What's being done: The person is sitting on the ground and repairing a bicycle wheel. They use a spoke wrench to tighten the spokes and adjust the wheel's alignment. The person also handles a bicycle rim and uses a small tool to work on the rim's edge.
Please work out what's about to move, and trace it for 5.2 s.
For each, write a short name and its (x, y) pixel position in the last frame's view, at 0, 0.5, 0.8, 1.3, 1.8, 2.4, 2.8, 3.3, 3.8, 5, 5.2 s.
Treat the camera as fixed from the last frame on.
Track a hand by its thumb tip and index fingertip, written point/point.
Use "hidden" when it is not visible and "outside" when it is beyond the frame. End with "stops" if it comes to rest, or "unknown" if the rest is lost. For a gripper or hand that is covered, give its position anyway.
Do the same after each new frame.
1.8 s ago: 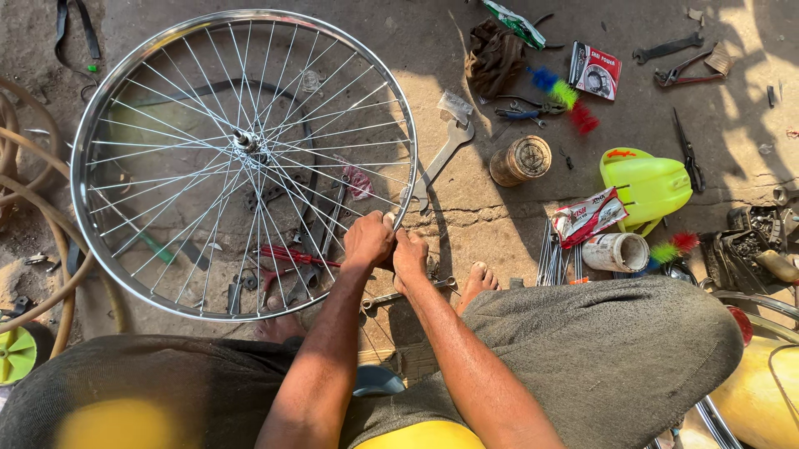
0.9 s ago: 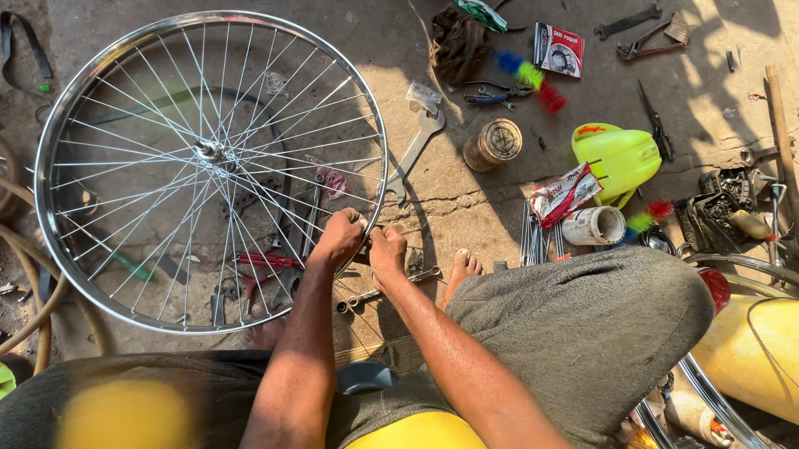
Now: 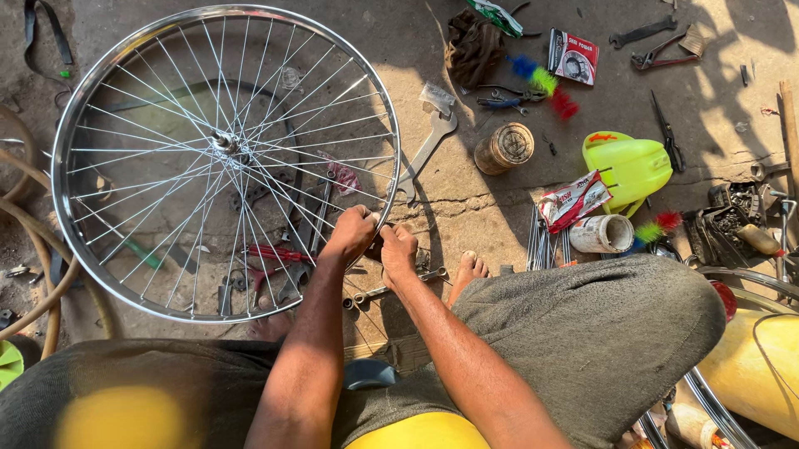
chrome spoked bicycle wheel: (226, 160) (232, 162) (223, 167) (161, 112) stops
left hand: (375, 215)/(373, 224) (369, 221)/(374, 226) (389, 188)/(382, 189) (556, 206)/(548, 196) (662, 200)/(664, 195) (676, 126)/(676, 124) (696, 132)/(698, 128) (679, 175)/(671, 169) (664, 181)/(669, 173) (647, 182)/(655, 162) (654, 179)/(658, 165)
right hand: (383, 230)/(391, 241) (391, 222)/(390, 224) (463, 199)/(459, 202) (685, 239)/(683, 232) (704, 204)/(695, 201) (689, 177)/(693, 176) (617, 159)/(638, 150) (623, 175)/(642, 169) (623, 183)/(640, 178) outside outside

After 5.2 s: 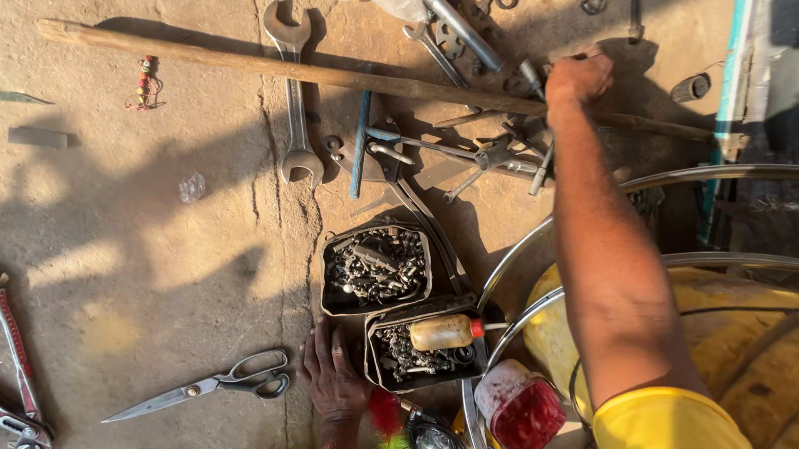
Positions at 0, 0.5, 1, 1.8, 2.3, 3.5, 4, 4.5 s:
small round metal spoke wrench: (594, 5) outside (598, 251) outside outside outside outside outside
left hand: (359, 346)/(334, 324) (356, 332)/(336, 314) (370, 360)/(338, 333) outside outside outside outside outside
right hand: (568, 65)/(579, 55) (582, 34)/(609, 8) (541, 160)/(532, 145) outside outside outside outside outside

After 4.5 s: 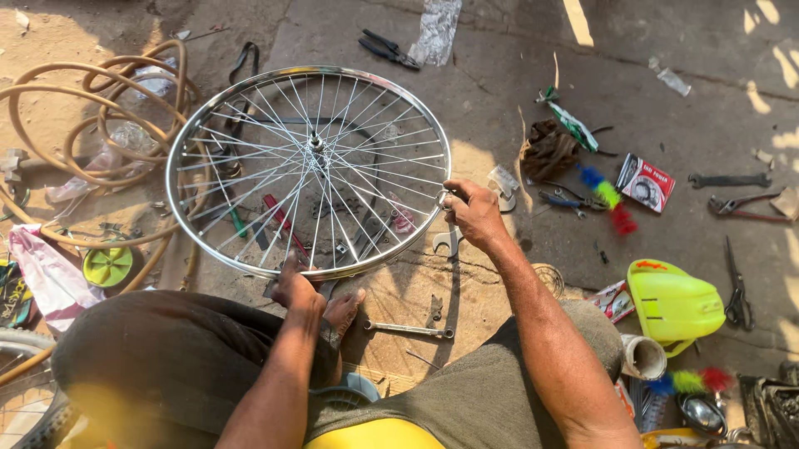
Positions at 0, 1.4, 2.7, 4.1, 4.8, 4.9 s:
chrome spoked bicycle wheel: (310, 168) (450, 199) (450, 199) (462, 222) (449, 210) (450, 211)
small round metal spoke wrench: (448, 200) (438, 83) (489, 66) (435, 265) (491, 243) (473, 241)
left hand: (299, 256)/(298, 263) (386, 341)/(361, 291) (416, 309)/(406, 245) (428, 287)/(451, 295) (422, 287)/(435, 296) (420, 274)/(432, 294)
right hand: (449, 201)/(446, 186) (444, 93)/(451, 89) (502, 76)/(503, 66) (446, 289)/(455, 260) (505, 272)/(498, 254) (485, 272)/(490, 251)

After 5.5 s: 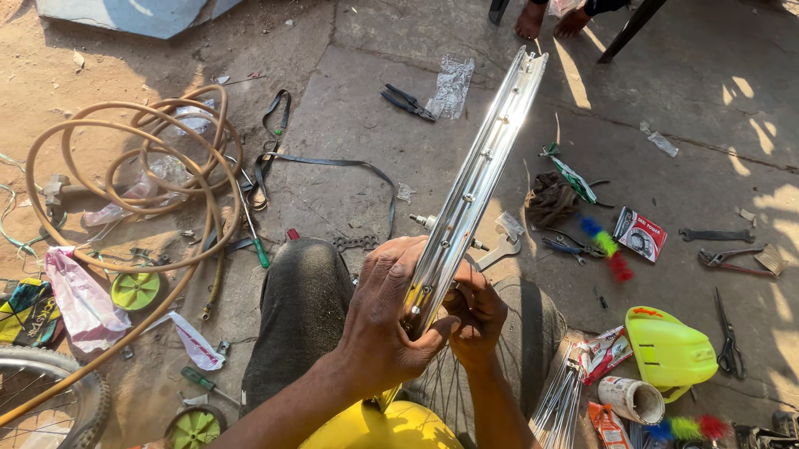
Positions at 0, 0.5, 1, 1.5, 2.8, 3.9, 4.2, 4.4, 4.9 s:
chrome spoked bicycle wheel: (457, 228) (459, 233) (447, 228) (442, 228) (435, 237) (469, 237) (470, 225) stops
small round metal spoke wrench: hidden hidden hidden hidden hidden (393, 283) (382, 275) (375, 276) (373, 287)
left hand: (451, 320)/(425, 244) (453, 323)/(432, 250) (449, 327)/(423, 239) (449, 329)/(418, 241) (441, 344)/(414, 256) (373, 196)/(386, 184) (388, 189)/(400, 182) (383, 187)/(391, 180) (381, 192)/(389, 179)
right hand: (457, 318)/(454, 270) (451, 308)/(444, 294) (445, 322)/(446, 275) (458, 307)/(458, 293) (421, 325)/(422, 271) (401, 291)/(404, 277) (390, 288)/(388, 271) (382, 289)/(375, 269) (372, 294)/(381, 283)

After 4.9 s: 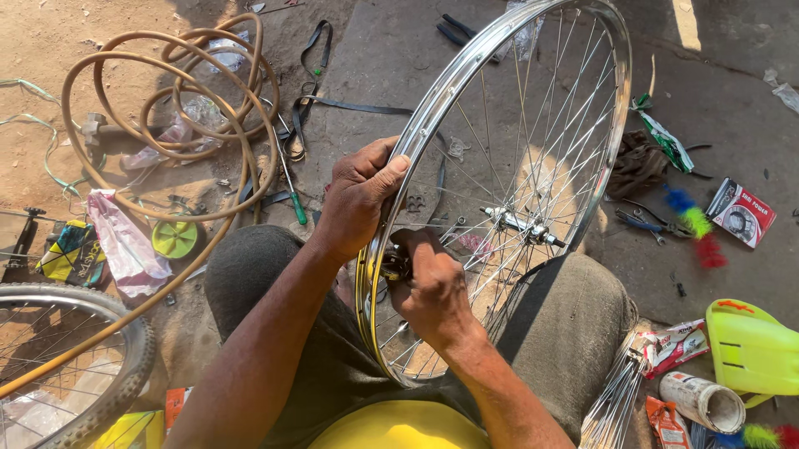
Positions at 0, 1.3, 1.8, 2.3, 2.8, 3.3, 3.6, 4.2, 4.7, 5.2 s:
chrome spoked bicycle wheel: (502, 202) (505, 203) (489, 197) (495, 211) (495, 197) (522, 190) (528, 197) (531, 198) (526, 198) (521, 201)
small round metal spoke wrench: (395, 261) (409, 241) (393, 264) (400, 247) (388, 243) (409, 246) (405, 257) (406, 241) stops
left hand: (402, 160)/(414, 142) (397, 186)/(407, 161) (391, 190)/(404, 178) (388, 192)/(400, 196) (378, 187)/(391, 200) (406, 191)/(413, 201) (406, 189)/(408, 201) (403, 183)/(412, 191) stops
right hand: (393, 268)/(403, 256) (412, 257)/(412, 238) (401, 274)/(396, 253) (385, 283)/(384, 234) (374, 276)/(379, 228) (397, 257)/(405, 232) (395, 271)/(398, 247) (404, 271)/(403, 248) (416, 254)/(409, 234) (407, 260)/(412, 235)

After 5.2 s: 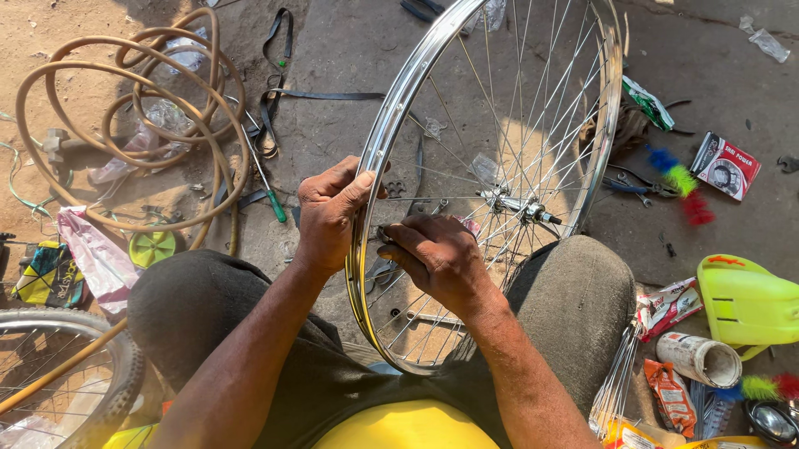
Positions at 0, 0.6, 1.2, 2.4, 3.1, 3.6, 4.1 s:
small round metal spoke wrench: (385, 234) (380, 231) (382, 240) (379, 251) (374, 255) (383, 239) (386, 254)
right hand: (386, 255)/(389, 230) (383, 263)/(382, 241) (381, 249)/(374, 229) (375, 286)/(373, 267) (375, 253)/(369, 237) (365, 253)/(374, 221) (374, 281)/(377, 249)

